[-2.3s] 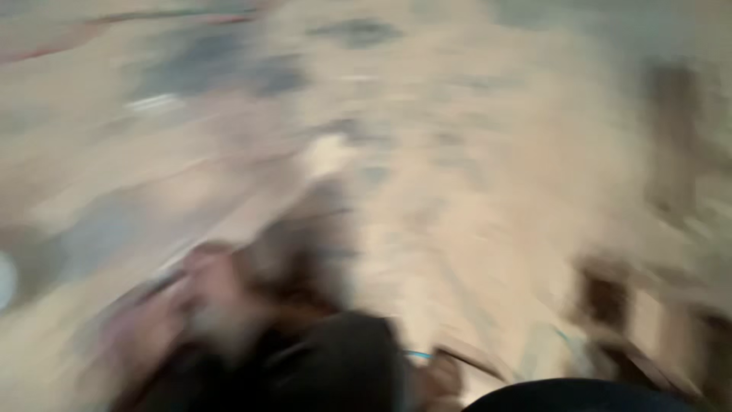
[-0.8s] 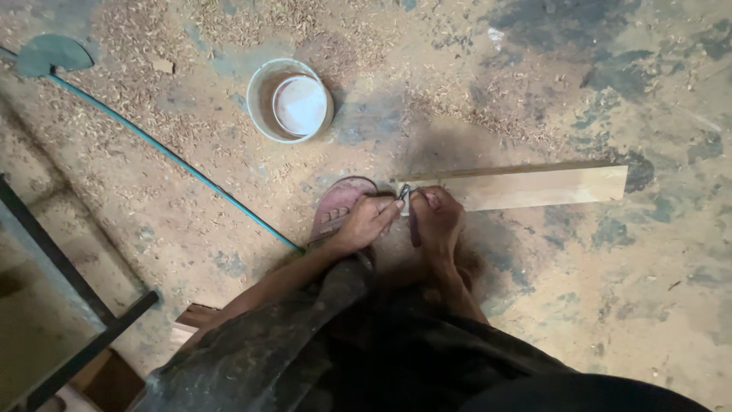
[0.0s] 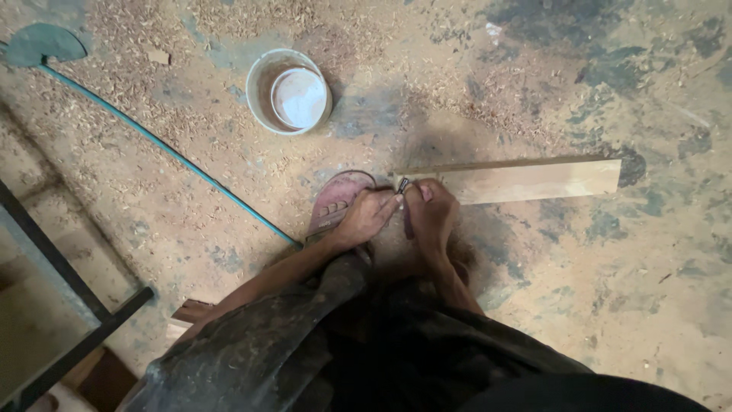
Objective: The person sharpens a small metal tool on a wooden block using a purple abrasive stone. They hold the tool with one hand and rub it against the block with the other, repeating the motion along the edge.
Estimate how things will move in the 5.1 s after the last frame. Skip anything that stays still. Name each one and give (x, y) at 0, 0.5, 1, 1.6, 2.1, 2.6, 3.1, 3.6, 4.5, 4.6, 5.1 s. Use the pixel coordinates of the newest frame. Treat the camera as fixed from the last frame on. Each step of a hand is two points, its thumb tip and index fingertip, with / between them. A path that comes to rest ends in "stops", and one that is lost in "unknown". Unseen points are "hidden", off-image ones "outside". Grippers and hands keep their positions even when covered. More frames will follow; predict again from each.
purple abrasive stone: (408, 220) (409, 215) (410, 214) (427, 202) (426, 210) (429, 194) (426, 196) stops
left hand: (399, 198)/(392, 209) (399, 196)/(393, 208) (399, 195)/(393, 206) (393, 193)/(392, 211) (391, 182)/(390, 181) (401, 176)/(402, 166) (406, 175)/(405, 167) stops
right hand: (413, 186)/(412, 190) (413, 183)/(414, 189) (414, 179)/(415, 185) (428, 169)/(425, 170) (425, 181)/(421, 183) (420, 188)/(423, 183) (418, 188)/(422, 186) (418, 185)/(420, 186) (416, 178)/(414, 175) (416, 178)/(415, 178) (413, 178)/(411, 173)

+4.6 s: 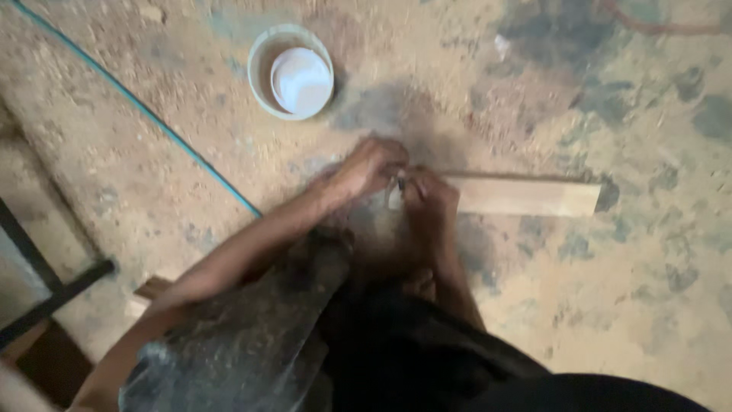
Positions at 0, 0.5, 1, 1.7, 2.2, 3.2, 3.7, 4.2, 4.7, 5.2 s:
purple abrasive stone: (416, 190) (415, 195) (415, 196) (418, 201) (420, 200) (424, 198) (421, 197) (420, 203) (417, 205) (421, 197)
right hand: (410, 180)/(409, 180) (408, 180)/(407, 174) (408, 188)/(408, 189) (413, 190)/(415, 190) (412, 191)/(414, 192) (419, 193)/(420, 193) (413, 188)/(415, 189) (411, 194)/(413, 197) (409, 194)/(410, 197) (413, 188)/(414, 188)

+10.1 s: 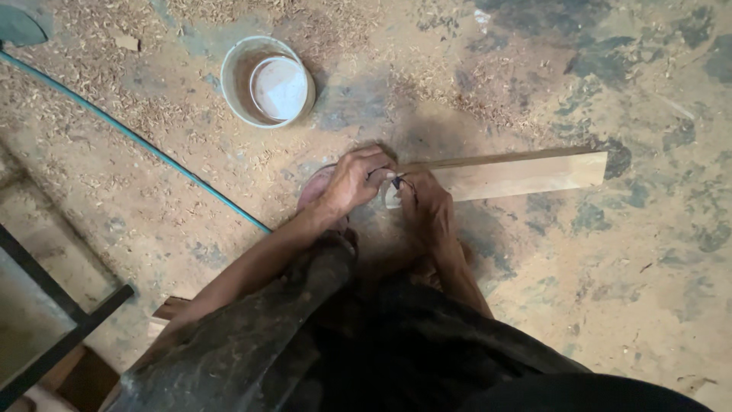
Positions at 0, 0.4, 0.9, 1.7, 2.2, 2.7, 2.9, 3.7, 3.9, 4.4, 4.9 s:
small metal cutting bit: (396, 181) (396, 182) (397, 182) (387, 191) (386, 193) (387, 192) (391, 191) (390, 194) (389, 192) (391, 192) (395, 188)
purple abrasive stone: (412, 193) (412, 194) (413, 193) (416, 211) (409, 201) (410, 200) (408, 205) (408, 201) stops
left hand: (389, 174)/(392, 165) (388, 172)/(391, 166) (388, 175)/(392, 168) (377, 198)/(378, 193) (388, 199)/(379, 203) stops

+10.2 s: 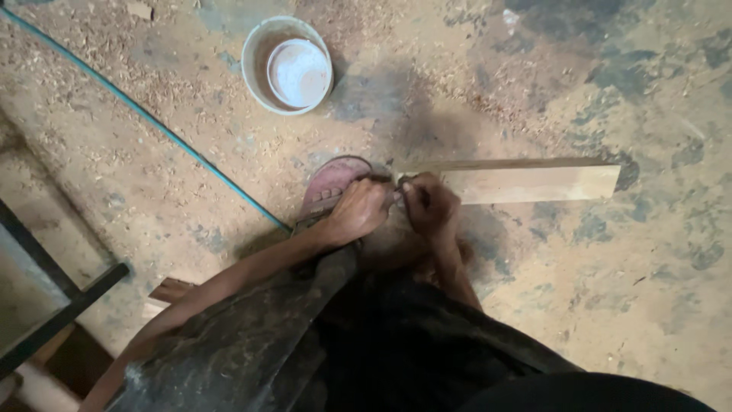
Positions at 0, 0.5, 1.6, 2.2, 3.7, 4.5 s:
purple abrasive stone: (409, 204) (413, 199) (415, 209) (407, 211) (438, 190) (418, 216)
right hand: (411, 182)/(417, 183) (414, 180)/(420, 180) (417, 180)/(421, 183) (413, 185)/(415, 187) (433, 187)/(454, 161) (415, 194)/(415, 196)

